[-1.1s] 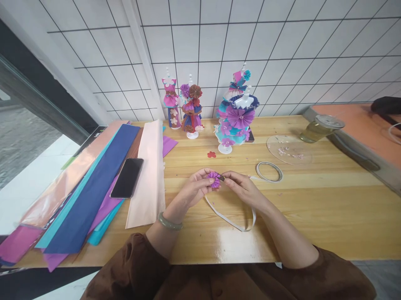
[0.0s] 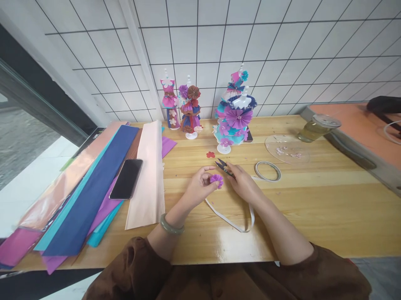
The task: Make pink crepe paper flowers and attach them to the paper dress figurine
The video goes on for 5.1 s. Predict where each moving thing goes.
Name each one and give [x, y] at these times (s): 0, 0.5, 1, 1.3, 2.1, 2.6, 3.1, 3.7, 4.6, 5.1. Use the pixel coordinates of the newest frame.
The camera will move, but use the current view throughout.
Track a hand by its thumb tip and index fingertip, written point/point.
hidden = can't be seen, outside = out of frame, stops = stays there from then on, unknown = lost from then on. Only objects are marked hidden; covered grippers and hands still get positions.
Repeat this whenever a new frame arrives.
left hand: [221, 183]/[216, 169] [219, 179]/[208, 161] [219, 179]/[210, 164] [219, 179]/[211, 165] [219, 181]/[211, 165] [219, 182]/[214, 166] [219, 181]/[212, 165] [220, 181]/[212, 164] [215, 175]/[209, 164] [218, 179]/[210, 165]
right hand: [229, 176]/[225, 162] [221, 180]/[216, 168] [224, 176]/[222, 165] [224, 177]/[222, 166] [223, 178]/[221, 165] [225, 177]/[223, 164] [223, 178]/[220, 165] [220, 178]/[218, 167] [222, 177]/[219, 177] [220, 177]/[216, 175]

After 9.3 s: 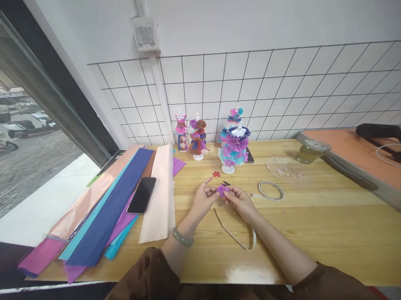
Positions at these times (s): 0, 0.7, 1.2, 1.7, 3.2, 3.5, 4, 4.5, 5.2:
purple crepe paper flower: [222, 191] [221, 193] [220, 195] [224, 193] [218, 201] [219, 201] [222, 197] [228, 197] [229, 201]
pink paper dress figurine: [182, 133] [182, 133] [182, 133] [182, 133] hidden [172, 128] [182, 166] [200, 179] [201, 175]
right hand: [226, 192]/[223, 192] [223, 197]/[221, 188] [224, 197]/[221, 186] [226, 194]/[222, 188] [219, 202]/[218, 205] [220, 202]/[218, 204] [225, 198]/[223, 197] [229, 200]/[225, 194] [229, 203]/[226, 200]

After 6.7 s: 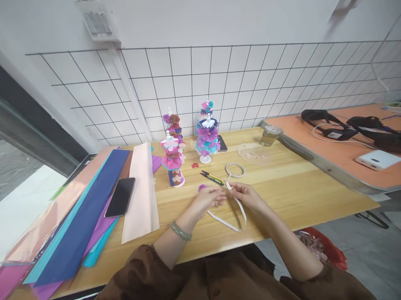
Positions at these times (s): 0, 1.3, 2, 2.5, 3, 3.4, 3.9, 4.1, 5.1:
yellow and black thread snips: [212, 178] [212, 178] [208, 175] [220, 165] [235, 192] [231, 194] [230, 195] [232, 194] [238, 199]
long white tape strip: [240, 230] [225, 253] [224, 254] [223, 253] [223, 253] [219, 255] [217, 255] [216, 254] [232, 231]
left hand: [224, 191]/[225, 191] [230, 197]/[228, 191] [229, 197]/[226, 193] [228, 197]/[225, 191] [228, 198]/[226, 191] [231, 201]/[228, 194] [230, 201]/[229, 192] [230, 201]/[227, 186] [214, 193]/[215, 184]
right hand: [229, 191]/[225, 187] [230, 193]/[225, 193] [214, 180]/[214, 180] [224, 167]/[219, 165] [242, 194]/[244, 202] [236, 196]/[232, 198] [235, 197]/[235, 201] [236, 196]/[235, 199] [238, 195]/[233, 187]

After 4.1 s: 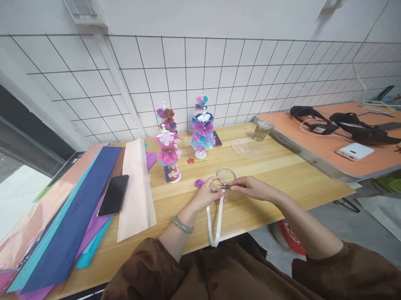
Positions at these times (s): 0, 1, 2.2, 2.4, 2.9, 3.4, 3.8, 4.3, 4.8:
yellow and black thread snips: [228, 187] [235, 191] [250, 209] stops
long white tape strip: [214, 245] [229, 222] stops
small piece of tape: hidden [209, 177] [186, 181] [186, 183] [185, 179] [181, 181] [178, 181] [180, 186] [180, 184]
left hand: [226, 193]/[222, 180] [211, 186]/[212, 178] [183, 176]/[190, 179] [186, 178]/[187, 183] [177, 175]/[180, 169] [181, 181]/[174, 167] [176, 181]/[166, 164] [181, 186]/[172, 166] [176, 182]/[169, 166]
right hand: [232, 188]/[230, 192] [234, 187]/[229, 180] [190, 182]/[190, 188] [189, 184]/[190, 190] [188, 181]/[189, 186] [186, 183]/[185, 188] [190, 181]/[186, 171] [185, 186]/[181, 189] [185, 183]/[186, 187]

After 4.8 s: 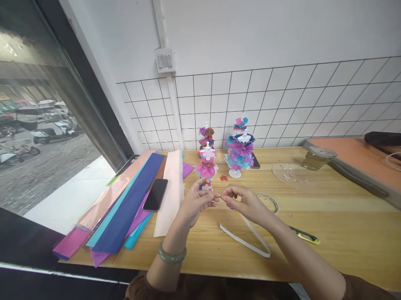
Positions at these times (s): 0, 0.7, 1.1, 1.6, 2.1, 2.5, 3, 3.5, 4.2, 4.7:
purple crepe paper flower: [232, 205] [232, 205] [232, 205] [232, 205] [232, 205] [232, 205] [232, 205] [232, 205] [232, 205] [227, 184]
small piece of tape: [219, 197] [218, 192] [216, 188] [210, 167] [208, 153] [206, 153] [207, 152] [207, 151] hidden hidden
left hand: [215, 193]/[208, 178] [216, 192]/[209, 175] [215, 187]/[203, 171] [203, 168]/[191, 155] [207, 155]/[196, 141] [207, 155]/[197, 139] [208, 156]/[201, 140] [208, 156]/[200, 139] [207, 156]/[201, 141] [208, 156]/[203, 142]
right hand: [224, 197]/[224, 201] [225, 191]/[221, 197] [220, 188]/[218, 189] [224, 169]/[222, 171] [211, 155]/[209, 154] [210, 154]/[208, 154] [212, 154]/[209, 155] [212, 153]/[211, 155] [237, 200]/[233, 197] [231, 185]/[226, 176]

